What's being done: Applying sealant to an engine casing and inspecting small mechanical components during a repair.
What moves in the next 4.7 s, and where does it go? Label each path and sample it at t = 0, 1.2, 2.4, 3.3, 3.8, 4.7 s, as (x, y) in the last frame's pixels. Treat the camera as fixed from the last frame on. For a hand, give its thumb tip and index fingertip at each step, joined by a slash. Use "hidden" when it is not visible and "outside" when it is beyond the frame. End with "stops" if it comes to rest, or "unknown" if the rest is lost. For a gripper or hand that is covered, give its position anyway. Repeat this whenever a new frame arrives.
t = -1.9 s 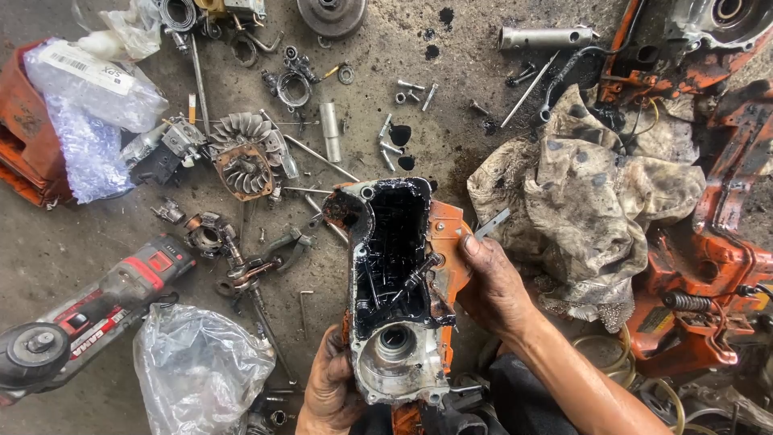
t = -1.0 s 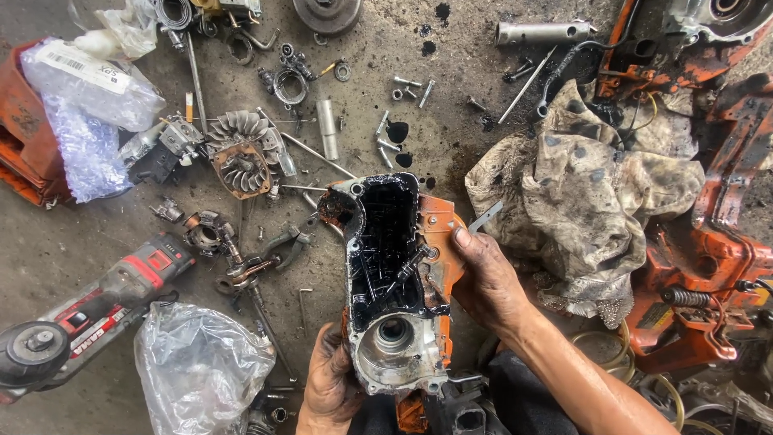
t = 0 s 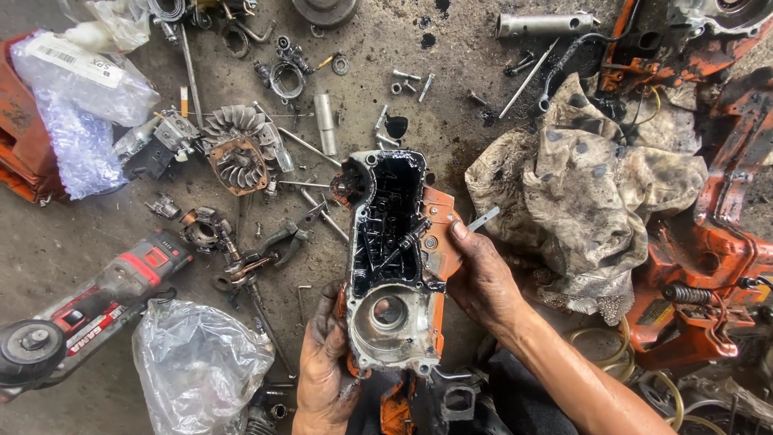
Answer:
orange and silver crankcase half with black oily cavity: (394, 262) (503, 140) (440, 169) (443, 160) (443, 160) (423, 166)
left hand: (340, 327)/(344, 281) (391, 216)/(383, 204) (398, 218)/(396, 215) (409, 219)/(418, 223) (383, 227)/(406, 207) (390, 246)/(412, 204)
right hand: (456, 228)/(421, 227) (579, 125)/(560, 118) (486, 199)/(486, 200) (477, 182)/(462, 200) (467, 181)/(451, 204) (449, 175)/(433, 204)

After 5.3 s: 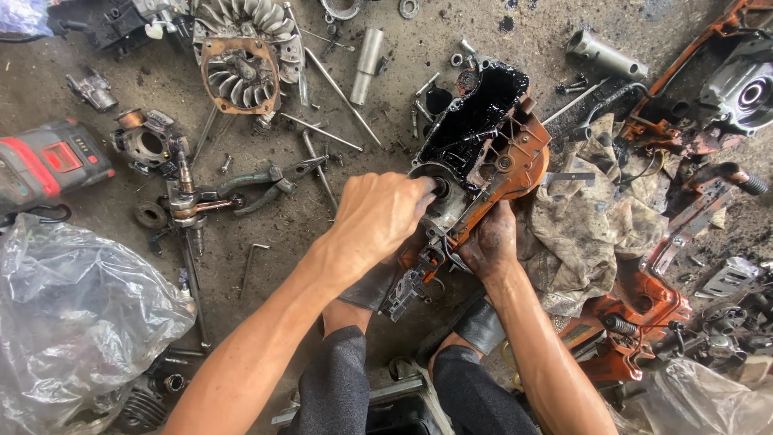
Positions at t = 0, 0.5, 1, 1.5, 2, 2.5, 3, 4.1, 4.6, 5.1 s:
left hand: (416, 202)/(424, 204) (427, 205)/(427, 206) (422, 205)/(427, 207) (422, 206)/(428, 210) (420, 208)/(427, 215) (431, 207)/(426, 215) (433, 214)/(425, 212) (433, 216)/(437, 205) (428, 202)/(429, 203) (421, 205)/(417, 216)
right hand: (497, 173)/(478, 196) (503, 169)/(481, 187) (499, 167)/(474, 182) (493, 170)/(470, 178) (497, 174)/(472, 177) (498, 173)/(471, 179) (505, 168)/(479, 173) (501, 205)/(495, 204) (457, 213)/(489, 197) (438, 194)/(485, 174)

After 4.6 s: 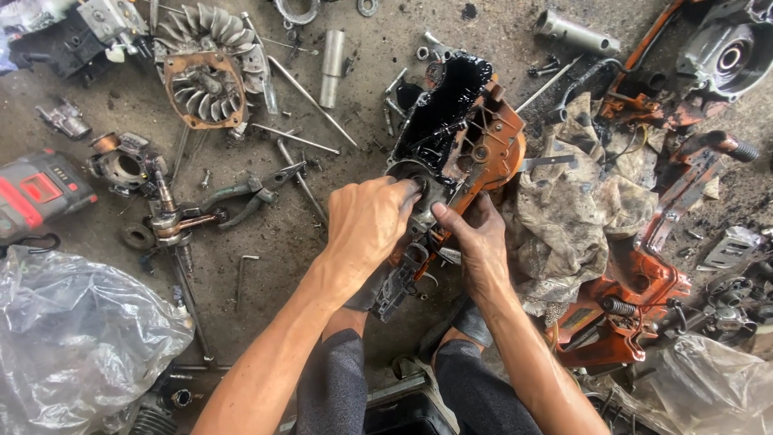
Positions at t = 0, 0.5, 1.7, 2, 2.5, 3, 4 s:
left hand: (409, 200)/(412, 201) (404, 203)/(402, 215) (390, 225)/(403, 208) (385, 231)/(400, 203) (389, 230)/(407, 188) (383, 227)/(406, 198) (417, 213)/(416, 204)
right hand: (438, 209)/(474, 189) (418, 191)/(466, 166) (419, 195)/(476, 158) (411, 196)/(483, 161) (417, 196)/(493, 165) (409, 187)/(483, 166) (472, 195)/(475, 189)

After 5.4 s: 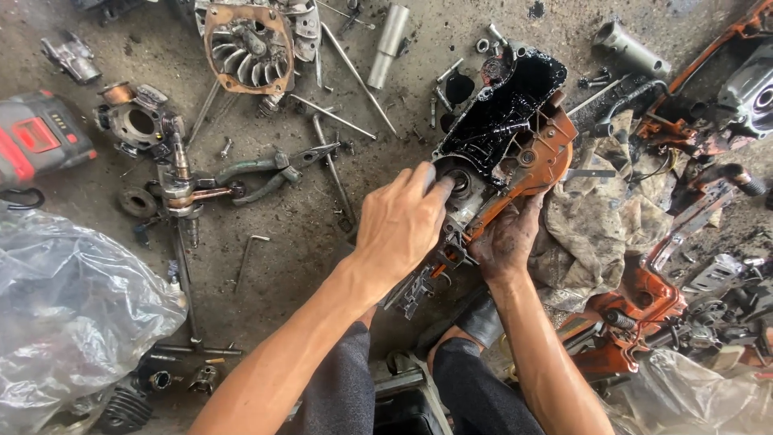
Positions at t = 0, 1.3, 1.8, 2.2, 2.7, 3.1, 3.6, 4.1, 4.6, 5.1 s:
orange and silver crankcase half with black oily cavity: (498, 147) (498, 148) (500, 147) (500, 147) (510, 158) stops
left hand: (433, 200)/(443, 193) (433, 209)/(461, 189) (434, 214)/(454, 199) (431, 216)/(452, 198) (436, 215)/(466, 198) (433, 223)/(461, 210) (435, 219)/(467, 199) (441, 220)/(451, 211) (439, 220)/(461, 202) (440, 218)/(460, 202)
right hand: (545, 180)/(491, 161) (543, 178)/(495, 162) (546, 181)/(499, 163) (553, 180)/(498, 166) (543, 187)/(503, 177) (538, 184)/(498, 173) stops

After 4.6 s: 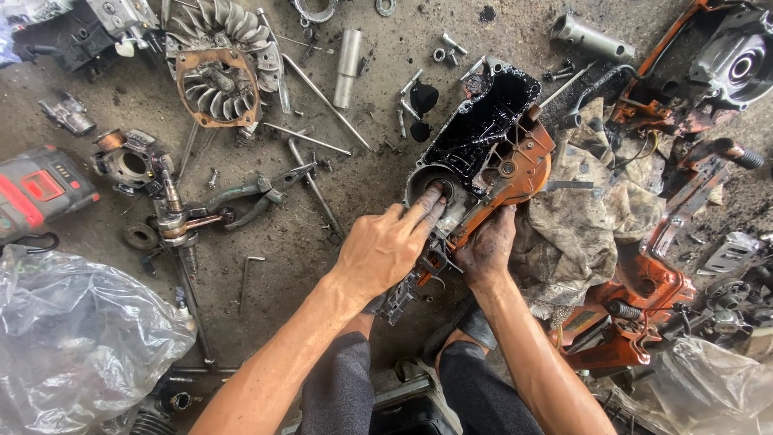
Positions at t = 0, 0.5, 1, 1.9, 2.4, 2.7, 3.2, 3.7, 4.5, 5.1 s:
left hand: (416, 226)/(437, 206) (417, 223)/(437, 206) (413, 226)/(437, 204) (415, 224)/(438, 205) (373, 237)/(396, 209) (387, 230)/(422, 184) (395, 230)/(431, 195) (396, 232)/(430, 197) (423, 207)/(424, 212) (424, 202)/(420, 212)
right hand: (512, 193)/(472, 174) (512, 187)/(471, 176) (515, 189)/(481, 173) (513, 194)/(483, 175) (466, 221)/(481, 197) (456, 203)/(484, 189) (462, 209)/(470, 195) (449, 203)/(458, 188) (458, 207)/(464, 198) (456, 209)/(463, 193)

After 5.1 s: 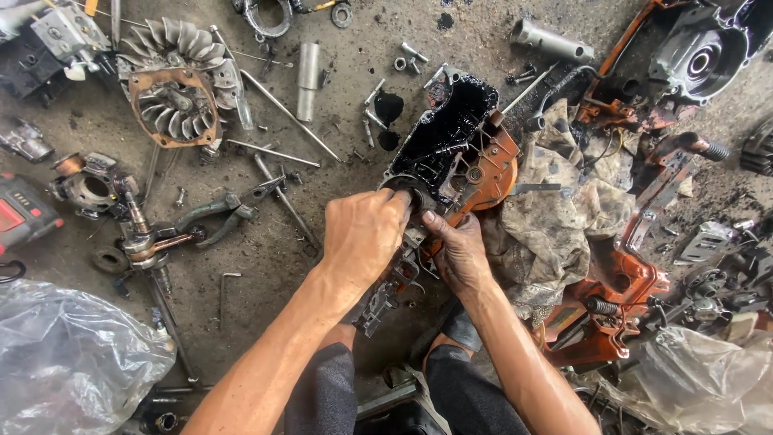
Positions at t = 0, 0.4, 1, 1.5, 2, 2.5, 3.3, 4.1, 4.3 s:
small metal ring: hidden hidden hidden hidden (375, 282) (401, 387) (344, 337) (325, 399) (341, 400)
left hand: (395, 212)/(392, 221) (407, 219)/(401, 214) (410, 219)/(404, 208) (414, 224)/(408, 214) (370, 294)/(380, 280) (388, 401)/(386, 377) (349, 360)/(343, 337) (322, 424)/(307, 404) outside/(311, 420)
right hand: (429, 216)/(437, 199) (421, 208)/(425, 193) (432, 195)/(433, 201) (441, 205)/(444, 197) (469, 236)/(467, 226) (485, 400)/(452, 334) (474, 364)/(483, 346) (345, 401)/(335, 368) (352, 382)/(352, 372)

